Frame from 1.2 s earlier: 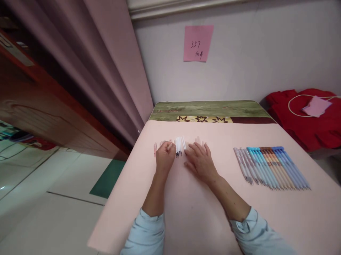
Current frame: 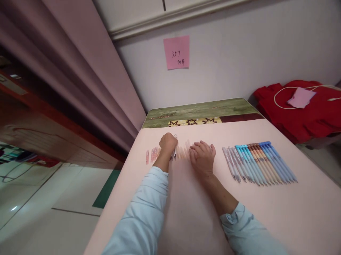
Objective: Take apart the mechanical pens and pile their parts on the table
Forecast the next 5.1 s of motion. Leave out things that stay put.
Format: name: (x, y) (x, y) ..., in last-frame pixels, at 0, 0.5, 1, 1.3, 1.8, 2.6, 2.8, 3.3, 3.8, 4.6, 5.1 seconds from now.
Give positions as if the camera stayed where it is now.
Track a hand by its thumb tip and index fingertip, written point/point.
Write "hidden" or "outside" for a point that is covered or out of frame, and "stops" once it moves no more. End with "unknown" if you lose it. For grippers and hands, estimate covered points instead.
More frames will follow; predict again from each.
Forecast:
peach patterned pen barrel: hidden (168, 135) (161, 144) (156, 149) (155, 148) (160, 147) stops
white pen refill: (175, 144) (178, 148) (180, 158) (165, 155) (166, 152) (170, 150) stops
left hand: (175, 142)/(173, 141) (173, 136)/(171, 141) (174, 150)/(174, 156) (161, 149)/(162, 156) (160, 147)/(161, 152) (164, 148)/(165, 149) stops
right hand: (192, 150)/(191, 149) (185, 153)/(185, 149) (179, 162)/(179, 164) (187, 154)/(187, 154) (186, 157)/(190, 157) (188, 151)/(188, 149) (188, 149)/(188, 151) (187, 152)/(189, 154) (185, 152)/(191, 152) (180, 158)/(184, 158) (181, 158)/(183, 162)

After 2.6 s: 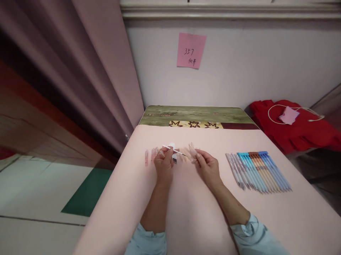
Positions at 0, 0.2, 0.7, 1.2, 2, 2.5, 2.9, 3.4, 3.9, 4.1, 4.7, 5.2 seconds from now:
beige pen grip section: (194, 156) (196, 156) (200, 154) (200, 155) (192, 160) (190, 161) (189, 160) (193, 159) (194, 159) (193, 158) (190, 161) (189, 161)
right hand: (197, 154)/(195, 152) (198, 153)/(196, 154) (198, 155)/(199, 157) (196, 156)/(201, 155) (189, 161)/(191, 162) (189, 161)/(189, 165) (190, 161)/(190, 164) (191, 159)/(192, 159) (190, 161)/(192, 158) (190, 160)/(193, 158) (188, 162)/(188, 161) (189, 162)/(187, 162)

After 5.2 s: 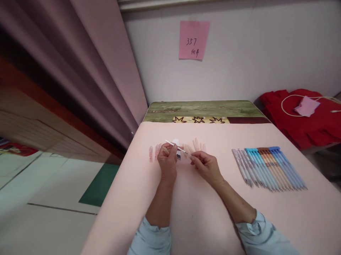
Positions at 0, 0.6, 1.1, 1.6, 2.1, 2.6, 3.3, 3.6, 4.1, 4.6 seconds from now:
peach patterned pen barrel: (170, 143) (171, 144) (171, 145) (172, 145) (176, 146) (178, 146) stops
left hand: (177, 145)/(174, 148) (173, 144)/(178, 145) (172, 145)/(174, 143) (171, 144)/(174, 143) (178, 145)/(179, 145) (186, 148)/(185, 147) stops
right hand: (192, 158)/(190, 158) (195, 154)/(194, 155) (194, 158)/(194, 158) (194, 158)/(195, 160) (194, 157)/(195, 157) (195, 156)/(198, 155) (197, 155)/(196, 160) (193, 157)/(197, 157) (195, 155)/(195, 160) (197, 154)/(195, 162)

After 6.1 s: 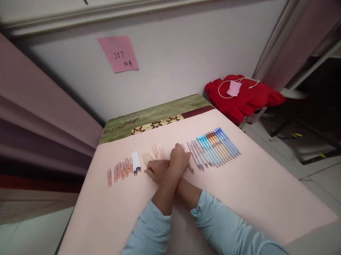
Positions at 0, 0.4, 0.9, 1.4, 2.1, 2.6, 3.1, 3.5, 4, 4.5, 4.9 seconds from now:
peach patterned pen barrel: (184, 149) (186, 152) (189, 154) stops
pink patterned pen barrel: (110, 178) (110, 178) (110, 178) (110, 178) (110, 178) (91, 183) (100, 178) hidden hidden hidden (118, 171)
white pen refill: hidden hidden hidden hidden hidden hidden hidden (136, 166) (142, 160) (151, 154) (141, 165)

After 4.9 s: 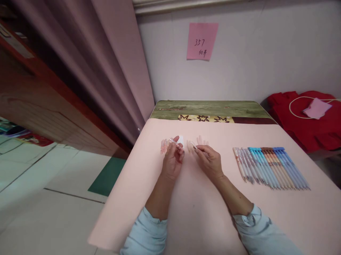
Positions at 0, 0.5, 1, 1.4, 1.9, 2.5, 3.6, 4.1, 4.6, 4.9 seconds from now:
white pen refill: (193, 145) (188, 149) (190, 147) (176, 144) (183, 144) (184, 145) (183, 146) hidden hidden hidden
pink pen grip section: hidden hidden hidden hidden hidden (199, 149) (196, 151) (193, 151) stops
left hand: (176, 143)/(178, 138) (178, 144)/(179, 142) (176, 143)/(179, 147) (167, 143)/(168, 141) (171, 141)/(173, 143) (173, 142)/(173, 142) (176, 143)/(177, 144) (180, 145)/(181, 145) stops
right hand: (197, 150)/(195, 150) (193, 152)/(192, 150) (203, 150)/(203, 141) (210, 151)/(208, 142) (215, 152)/(212, 148) (203, 153)/(201, 150) (198, 154)/(196, 152) (193, 153)/(195, 151) (192, 153)/(192, 151) (196, 150)/(193, 157)

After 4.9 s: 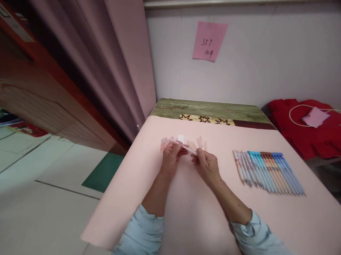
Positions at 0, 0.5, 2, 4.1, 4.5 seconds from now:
pink patterned pen barrel: (177, 143) (178, 143) (174, 141) (231, 160) (231, 160)
pink pen grip section: (192, 152) (191, 151) (185, 151) (238, 178) (238, 178)
left hand: (181, 144)/(182, 145) (182, 145)/(183, 145) (177, 141)/(178, 141) (155, 143)/(156, 143) (179, 145)/(180, 146)
right hand: (197, 150)/(193, 158) (194, 152)/(193, 158) (194, 152)/(195, 158) (184, 166)/(190, 172) (183, 166)/(189, 171)

